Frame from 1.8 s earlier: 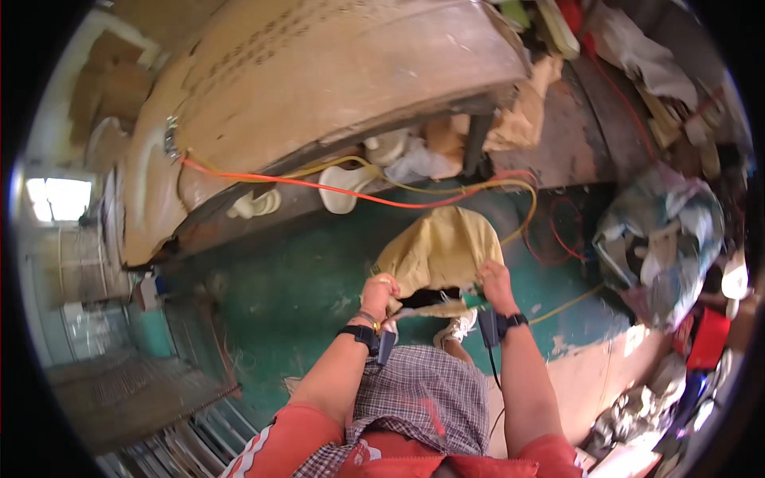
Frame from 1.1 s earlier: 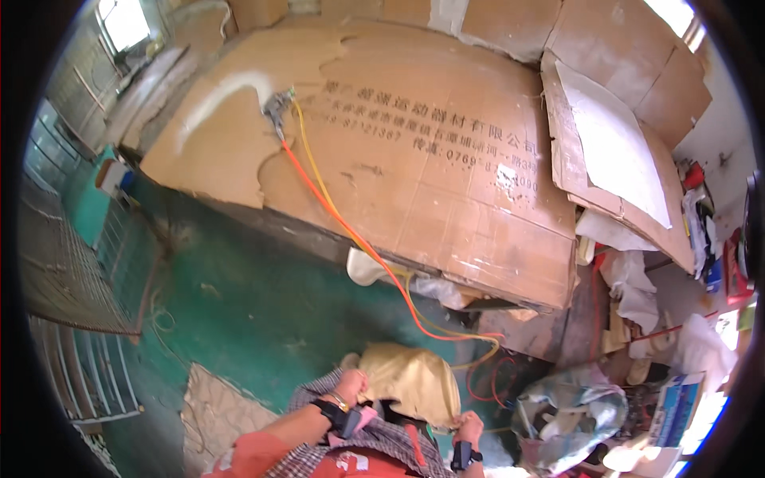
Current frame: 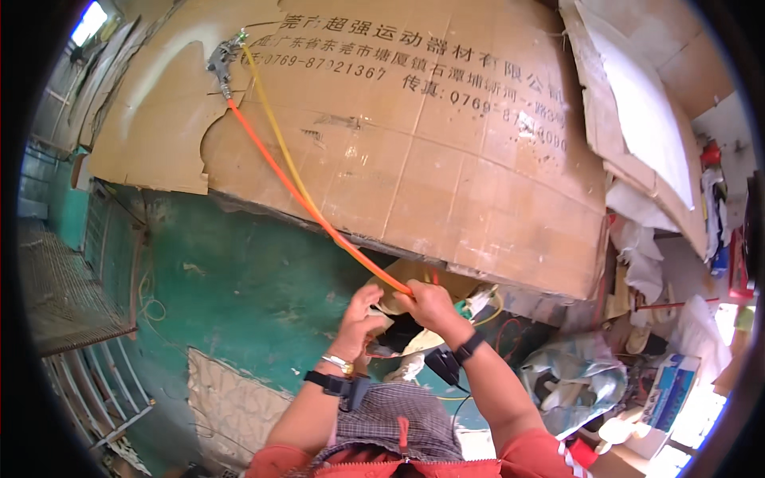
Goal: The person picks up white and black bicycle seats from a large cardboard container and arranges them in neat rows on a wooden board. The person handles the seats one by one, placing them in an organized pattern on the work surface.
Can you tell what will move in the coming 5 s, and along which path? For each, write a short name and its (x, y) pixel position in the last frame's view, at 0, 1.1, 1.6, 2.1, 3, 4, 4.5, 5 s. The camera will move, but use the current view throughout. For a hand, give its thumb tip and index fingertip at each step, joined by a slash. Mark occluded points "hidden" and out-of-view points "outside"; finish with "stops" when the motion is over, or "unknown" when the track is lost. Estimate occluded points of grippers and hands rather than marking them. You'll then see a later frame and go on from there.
yellow woven sack: (412, 323) (412, 323) (412, 323) (412, 323) (412, 323) (412, 323) (413, 315) (393, 323)
metal spray gun with orange and yellow hoses: (222, 62) (317, 81) (309, 93) (318, 102) (468, 129) (557, 177) stops
cardboard sheet with white spray outline: (161, 108) (232, 131) (233, 138) (249, 123) (370, 118) (339, 104) (314, 174) (314, 174)
left hand: (381, 319)/(377, 287) (311, 254)/(318, 255) (196, 290)/(211, 285) (165, 260)/(177, 254) (204, 186)/(176, 174) (382, 52)/(368, 37) (402, 342)/(411, 328) (372, 363)/(373, 360)
right hand: (397, 296)/(409, 293) (648, 187)/(652, 191) (477, 177)/(481, 144) (329, 124)/(328, 94) (477, 163)/(481, 145) (537, 200)/(548, 179) (429, 365)/(431, 369) (405, 316)/(411, 296)

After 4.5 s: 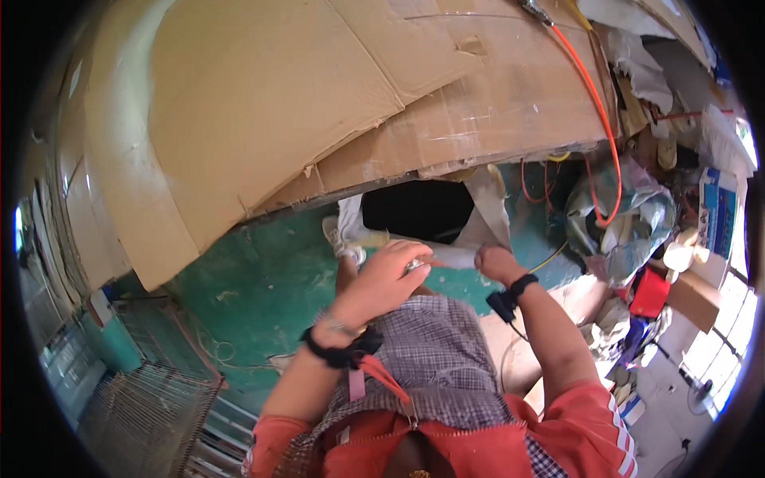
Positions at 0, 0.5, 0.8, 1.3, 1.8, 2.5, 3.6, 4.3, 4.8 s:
yellow woven sack: (428, 221) (414, 236) (417, 229) (415, 228) (421, 219) (404, 207) (407, 219) stops
stack of black and grey seat covers: hidden hidden hidden hidden hidden (449, 225) (257, 73) (287, 144) (305, 126)
left hand: (422, 271)/(425, 248) (413, 287)/(414, 283) (421, 288)/(421, 279) (420, 283)/(417, 273) (425, 280)/(422, 270) (402, 268)/(410, 262) (126, 192)/(143, 162) (202, 204)/(214, 199) (225, 195)/(227, 197)
right hand: (471, 260)/(475, 262) (424, 220)/(420, 197) (439, 223)/(434, 215) (414, 198)/(398, 164) (439, 222)/(431, 208) (473, 278)/(465, 250) (246, 71)/(263, 52) (297, 141)/(322, 133) (298, 111)/(324, 78)

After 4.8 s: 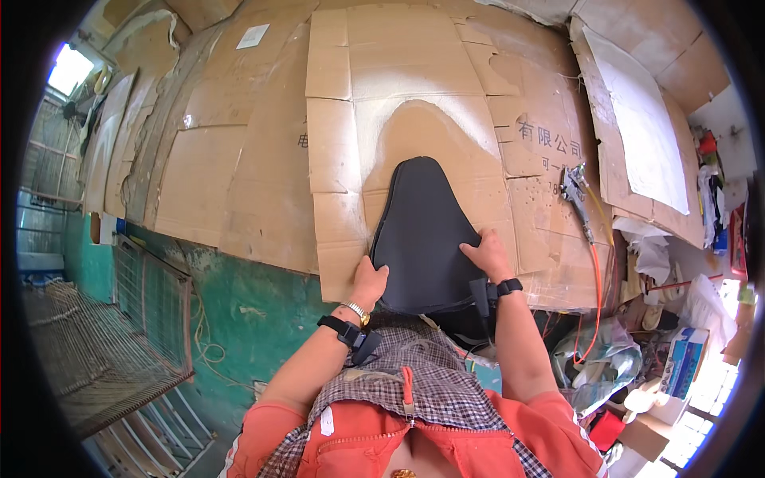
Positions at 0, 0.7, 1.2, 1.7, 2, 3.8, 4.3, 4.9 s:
stack of black and grey seat covers: (423, 239) (444, 197) (432, 203) (425, 191) (418, 182) (372, 187) stops
left hand: (383, 266)/(376, 266) (374, 238)/(398, 241) (384, 217)/(381, 206) (390, 193)/(382, 179) (374, 189)/(365, 182) (270, 343)/(276, 347) (325, 349)/(326, 345) (350, 364)/(349, 362)
right hand: (461, 248)/(477, 235) (470, 185)/(468, 151) (477, 222)/(480, 207) (474, 197)/(474, 197) (469, 196)/(468, 201) (520, 290)/(516, 287) (481, 326)/(483, 322) (493, 322)/(497, 317)

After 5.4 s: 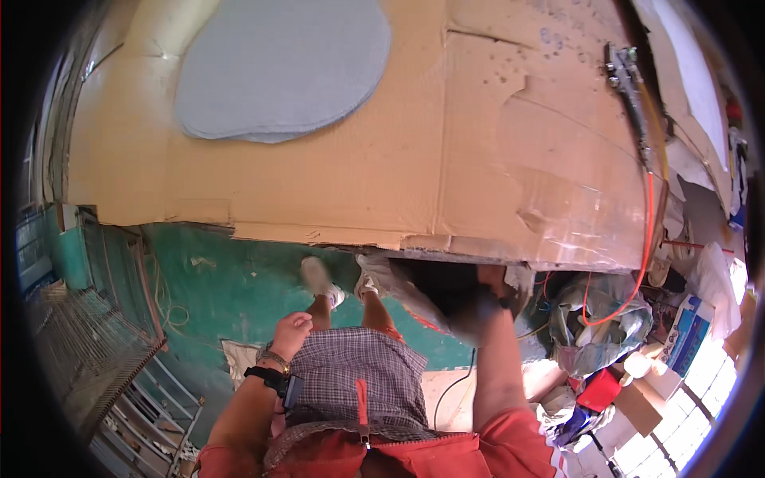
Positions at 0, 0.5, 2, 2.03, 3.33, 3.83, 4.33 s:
stack of black and grey seat covers: hidden (441, 423) (265, 7) (276, 9) hidden hidden hidden
left hand: (311, 322)/(311, 318) (391, 431)/(462, 399) (203, 78)/(185, 70) (194, 68)/(180, 70) (329, 448)/(332, 448) (322, 439)/(328, 438) outside
right hand: (475, 251)/(485, 241) (443, 450)/(465, 418) (361, 26)/outside (367, 14)/outside (141, 328)/(140, 325) (190, 424)/(191, 424) (201, 441)/(201, 440)

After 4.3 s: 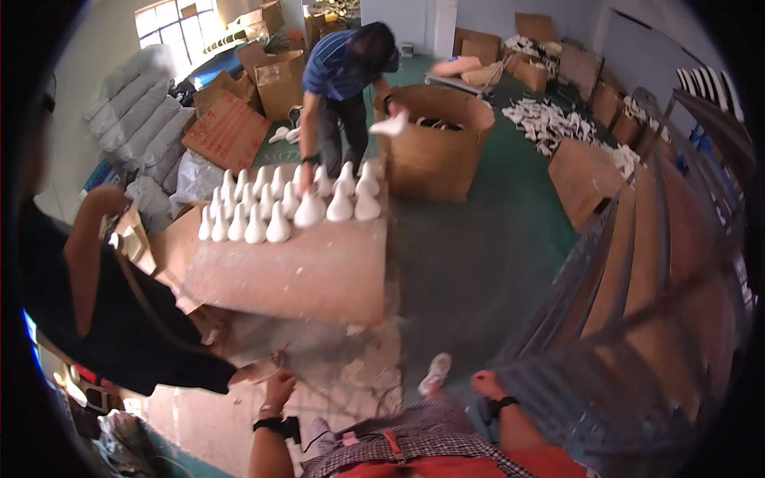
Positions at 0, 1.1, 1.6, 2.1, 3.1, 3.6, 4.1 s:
white foam bicycle seat: hidden hidden hidden hidden (453, 153) (436, 116) (371, 232)
white foam bicycle seat: hidden hidden hidden hidden hidden (440, 118) (415, 152)
white foam bicycle seat: hidden hidden hidden hidden (462, 141) (458, 119) (438, 150)
left hand: (294, 378)/(294, 378) (457, 136)/(453, 134) (443, 143)/(442, 144) (456, 144)/(449, 140) (442, 151)/(439, 156) (429, 113)/(418, 114) (370, 225)/(356, 224)
right hand: (472, 379)/(471, 379) (483, 142)/(477, 139) (479, 150)/(480, 152) (453, 139)/(453, 143) (455, 143)/(446, 145) (444, 113)/(440, 112) (423, 144)/(420, 145)

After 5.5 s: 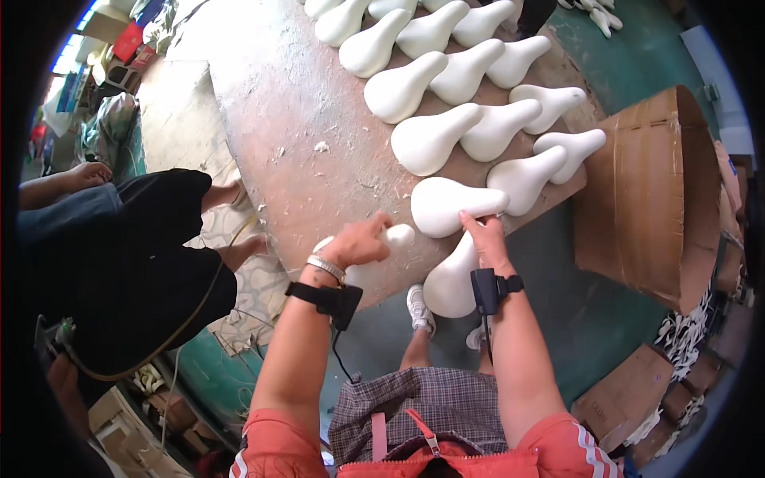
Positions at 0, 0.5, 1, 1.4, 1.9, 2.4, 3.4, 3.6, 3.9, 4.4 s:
white foam bicycle seat: (361, 255) (348, 199) (341, 209) stops
white foam bicycle seat: (452, 282) (374, 263) (367, 262) (366, 263) (372, 268) stops
white foam bicycle seat: hidden hidden hidden hidden hidden hidden (617, 256) (628, 259) (664, 246) (676, 246)
left hand: (383, 253)/(393, 222) (365, 197)/(377, 175) (338, 207)/(347, 182) (339, 211)/(344, 181) (309, 252)/(293, 232) (476, 298)/(477, 291) (675, 248)/(673, 244) (669, 241)/(665, 233) (665, 227)/(651, 214) (670, 223)/(654, 219)
right hand: (461, 213)/(467, 205) (417, 217)/(415, 231) (378, 233)/(384, 245) (370, 258)/(384, 251) (412, 299)/(424, 287) (648, 281)/(647, 280) (618, 260)/(620, 256) (628, 253)/(630, 248) (661, 227)/(654, 224) (633, 232)/(632, 219)

